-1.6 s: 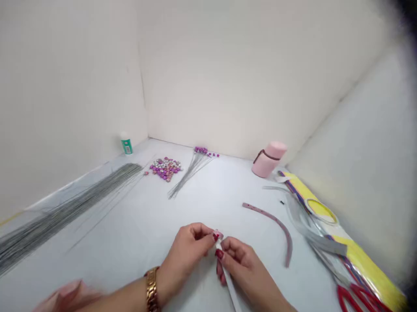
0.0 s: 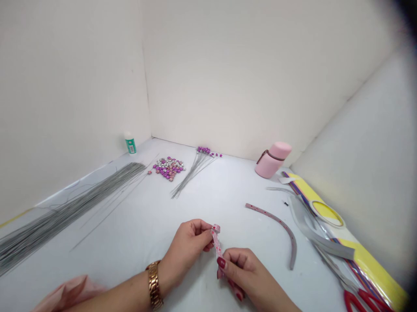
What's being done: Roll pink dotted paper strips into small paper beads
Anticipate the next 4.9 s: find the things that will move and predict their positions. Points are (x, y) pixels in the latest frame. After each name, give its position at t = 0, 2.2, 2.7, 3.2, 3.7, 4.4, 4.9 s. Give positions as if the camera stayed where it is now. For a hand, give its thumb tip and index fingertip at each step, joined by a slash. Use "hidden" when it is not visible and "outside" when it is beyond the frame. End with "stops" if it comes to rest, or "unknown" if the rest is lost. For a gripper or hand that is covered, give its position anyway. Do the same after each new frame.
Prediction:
pink dotted paper strip: (218, 244) hidden (236, 229) (225, 234) (225, 235) (233, 239) (229, 234)

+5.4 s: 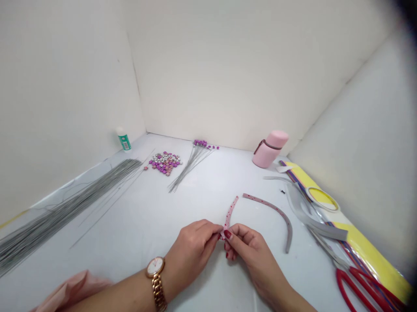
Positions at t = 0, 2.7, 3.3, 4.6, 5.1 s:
pink dotted paper strip: (227, 224) (237, 221) (236, 222) (226, 221) (232, 223)
left hand: (217, 236)/(227, 235) (227, 235)/(224, 254) (222, 237)/(224, 254) (224, 238)/(231, 245) (227, 239)/(229, 242)

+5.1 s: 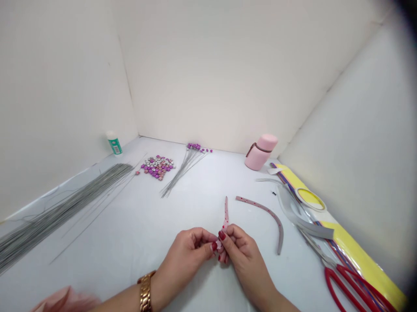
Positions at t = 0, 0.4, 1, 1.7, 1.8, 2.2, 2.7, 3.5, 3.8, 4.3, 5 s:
left hand: (220, 244)/(222, 247) (212, 244)/(216, 252) (216, 243)/(216, 247) (215, 240)/(218, 243) (215, 240)/(219, 244) (217, 243)/(219, 247) (218, 242)/(219, 244) (216, 241)/(221, 248) (216, 245)/(217, 249) (210, 244)/(218, 250) (216, 237)/(215, 248)

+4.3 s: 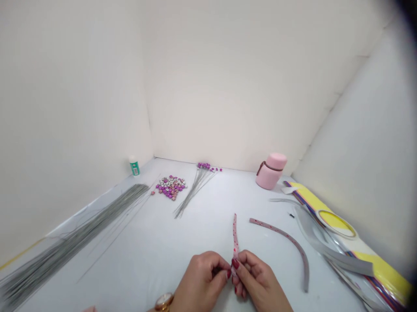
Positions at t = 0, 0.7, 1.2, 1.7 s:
left hand: (225, 272)/(235, 279) (232, 263)/(232, 277) (233, 264)/(234, 280) (234, 267)/(235, 279)

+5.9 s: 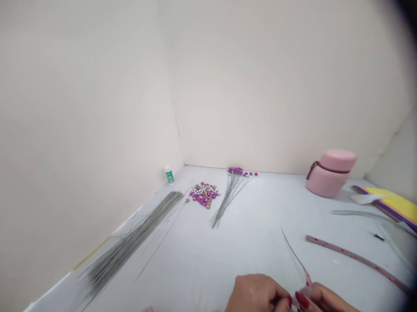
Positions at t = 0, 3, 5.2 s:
pink dotted paper strip: hidden (303, 283) (285, 289)

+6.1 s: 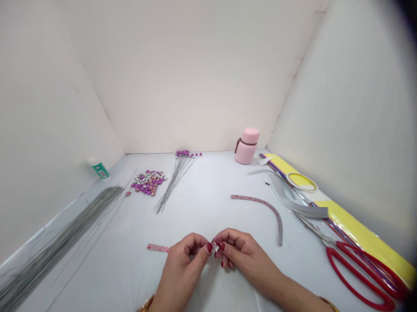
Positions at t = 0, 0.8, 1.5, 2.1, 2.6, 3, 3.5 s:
right hand: (218, 242)/(215, 251) (216, 252)/(210, 253) (216, 247)/(215, 257) stops

